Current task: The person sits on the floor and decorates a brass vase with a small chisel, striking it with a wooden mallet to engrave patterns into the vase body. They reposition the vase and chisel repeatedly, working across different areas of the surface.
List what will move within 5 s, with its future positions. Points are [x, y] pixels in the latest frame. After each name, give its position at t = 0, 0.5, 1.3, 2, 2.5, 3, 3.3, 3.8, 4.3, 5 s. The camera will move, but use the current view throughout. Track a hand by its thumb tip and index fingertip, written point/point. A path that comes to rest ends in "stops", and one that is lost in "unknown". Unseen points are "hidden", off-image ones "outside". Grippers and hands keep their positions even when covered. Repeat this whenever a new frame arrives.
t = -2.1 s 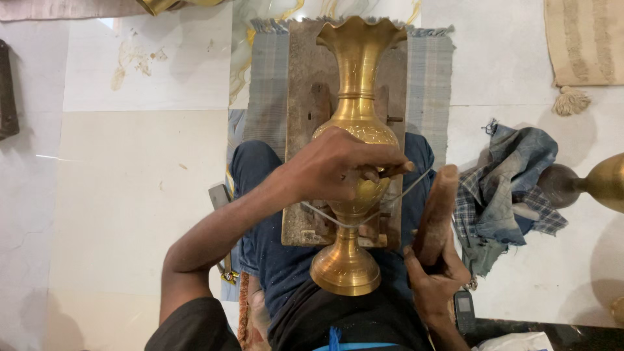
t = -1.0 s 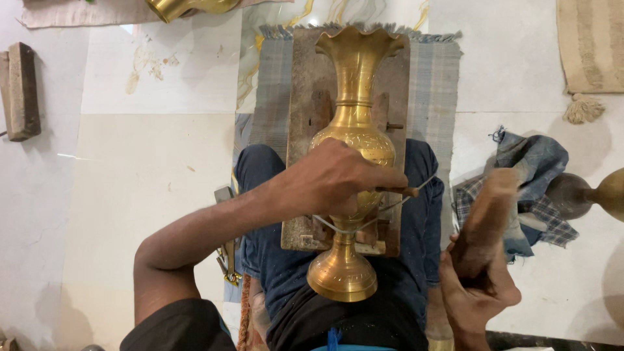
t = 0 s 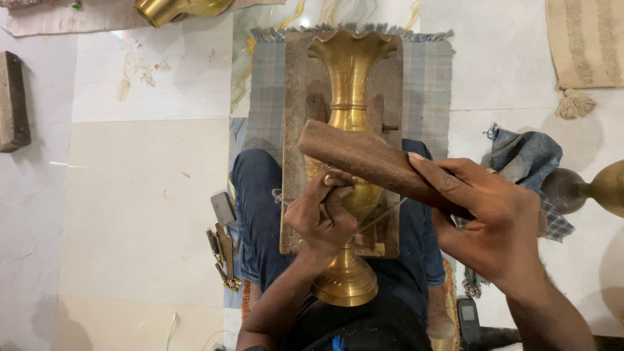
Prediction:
wooden mallet: [400, 174] [433, 182] [427, 181] [440, 208] [426, 213] [512, 196] [430, 167] [416, 144] [403, 166] [401, 139]
small chisel: [343, 179] [352, 181] [365, 183] [382, 174] [394, 186] [391, 180] [370, 171] [349, 173] [350, 170] [351, 166]
left hand: [339, 181]/[334, 167] [336, 201]/[339, 187] [342, 202]/[376, 164] [349, 189]/[390, 161] [367, 176]/[411, 177] [357, 190]/[400, 177] [352, 193]/[378, 155] [336, 193]/[345, 163] [335, 194]/[327, 166] [343, 192]/[348, 162]
right hand: [438, 205]/[415, 157] [440, 206]/[381, 168] [458, 220]/[452, 173] [431, 250]/[456, 210] [417, 253]/[439, 218] [460, 227]/[487, 203] [465, 213]/[466, 162] [462, 178]/[438, 115] [432, 183]/[398, 145] [440, 163]/[411, 109]

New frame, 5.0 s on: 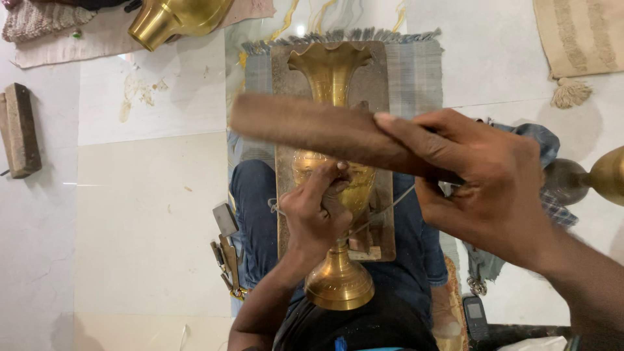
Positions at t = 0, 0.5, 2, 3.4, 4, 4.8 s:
wooden mallet: [380, 144] [401, 153] [428, 231] [399, 131] [393, 146] [379, 129]
small chisel: [342, 172] [354, 175] [389, 189] [336, 162] [344, 161] [355, 161]
left hand: [336, 197]/[339, 168] [345, 205]/[356, 157] [369, 178]/[395, 185] [329, 175]/[332, 153] [337, 172]/[331, 154] [345, 188]/[350, 158]
right hand: [422, 165]/[385, 115] [442, 169]/[409, 139] [409, 259]/[441, 234] [433, 152]/[359, 105] [422, 169]/[352, 121] [427, 158]/[375, 101]

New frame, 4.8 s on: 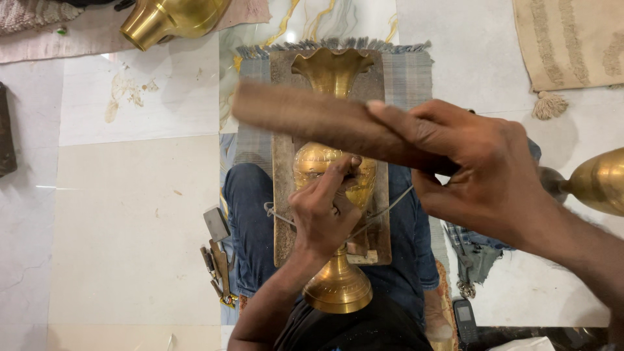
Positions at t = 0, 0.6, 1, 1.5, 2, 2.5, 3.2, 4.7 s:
wooden mallet: [380, 135] [406, 135] [416, 132] [374, 129] [419, 148] [391, 138] [384, 124] [423, 217]
small chisel: [352, 166] [359, 155] [342, 159] [337, 172] [340, 169] [343, 165] [335, 166] [390, 160]
engraved brass vase with fluted rim: [335, 175] [335, 177] [336, 177] [337, 178] [337, 181] [336, 177] [337, 178] [347, 181]
left hand: [341, 192]/[347, 163] [331, 180]/[358, 143] [333, 174]/[339, 148] [329, 181]/[330, 163] [326, 182]/[332, 169] [339, 188]/[344, 156] [325, 170]/[332, 153] [361, 162]/[398, 147]
right hand: [425, 163]/[379, 107] [422, 177]/[422, 124] [431, 152]/[384, 118] [399, 150]/[335, 115] [431, 166]/[351, 136] [421, 155]/[376, 119] [420, 159]/[393, 100] [405, 252]/[432, 220]

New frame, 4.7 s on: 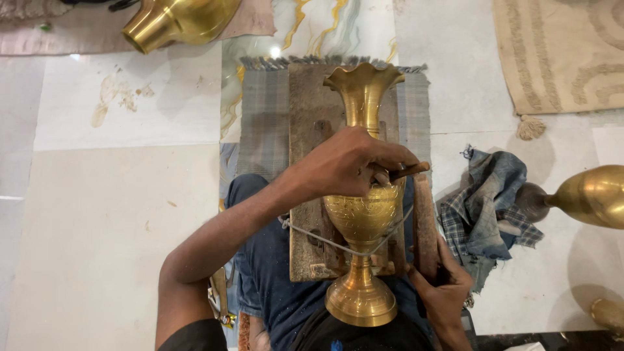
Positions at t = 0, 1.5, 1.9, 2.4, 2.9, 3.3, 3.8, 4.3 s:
wooden mallet: [425, 229] [448, 257] [453, 252] [477, 245] [458, 227] [514, 247] [480, 238] [515, 269]
small chisel: [406, 173] [419, 204] [417, 201] [416, 192] [415, 180] [414, 185] [418, 187] [419, 196]
left hand: [375, 175]/[415, 160] [394, 191]/[414, 210] [393, 190]/[416, 208] [393, 189]/[416, 201] [390, 180]/[420, 176] [386, 182]/[423, 174] [387, 182]/[426, 183] [386, 182]/[421, 193]
right hand: [409, 264]/[434, 232] [429, 271]/[468, 261] [440, 272]/[481, 259] [447, 268]/[486, 246] [441, 267]/[471, 226] [464, 270]/[499, 235] [474, 281]/[499, 244] [463, 276]/[487, 255]

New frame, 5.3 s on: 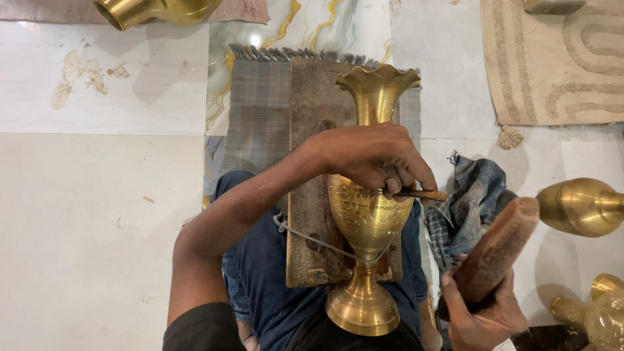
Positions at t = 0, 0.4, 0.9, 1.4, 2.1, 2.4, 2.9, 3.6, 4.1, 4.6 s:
wooden mallet: [490, 256] [495, 226] [454, 215] [480, 224] [467, 183] [502, 172] [503, 208] [505, 243] [468, 188] [463, 182]
small chisel: [421, 194] [417, 187] [406, 175] [405, 187] [394, 171] [395, 171] [405, 183] [405, 196] [380, 179] [379, 180]
left hand: [396, 187]/[432, 197] [391, 182]/[424, 182] [376, 185]/[413, 167] [377, 184]/[415, 180] [369, 179]/[400, 158] [370, 192]/[399, 163] [377, 183]/[409, 176] [374, 190]/[414, 188] [368, 191]/[388, 166] [364, 196]/[386, 168]
right hand: [448, 277]/[478, 250] [468, 254]/[496, 226] [444, 256]/[468, 216] [454, 257]/[486, 224] [495, 225]/[495, 175] [488, 220]/[515, 177] [484, 246]/[506, 210] [470, 263]/[492, 239] [503, 227]/[484, 175] [492, 216]/[480, 168]

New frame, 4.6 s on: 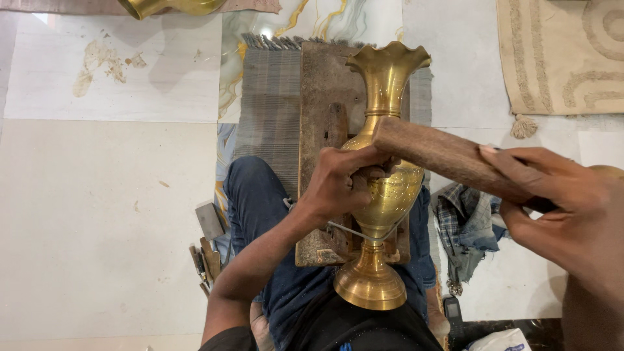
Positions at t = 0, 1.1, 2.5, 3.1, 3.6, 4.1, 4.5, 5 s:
wooden mallet: [473, 166] [460, 219] [475, 156] [444, 128] [439, 127] [455, 190] [451, 201] [449, 167]
small chisel: [388, 164] [391, 188] [372, 163] [373, 158] [384, 162] [383, 179] [389, 187] [381, 168]
left hand: [373, 181]/[395, 151] [367, 180]/[392, 179] [366, 174]/[378, 150] [364, 167]/[374, 148] [362, 177]/[387, 152] [366, 181]/[395, 170] [372, 187]/[407, 179] [356, 176]/[384, 158]
right hand: [503, 200]/[491, 151] [475, 240]/[483, 214] [501, 179]/[459, 136] [477, 150]/[424, 109] [463, 174]/[446, 119] [480, 221]/[489, 183] [468, 229]/[479, 204] [487, 203]/[475, 158]

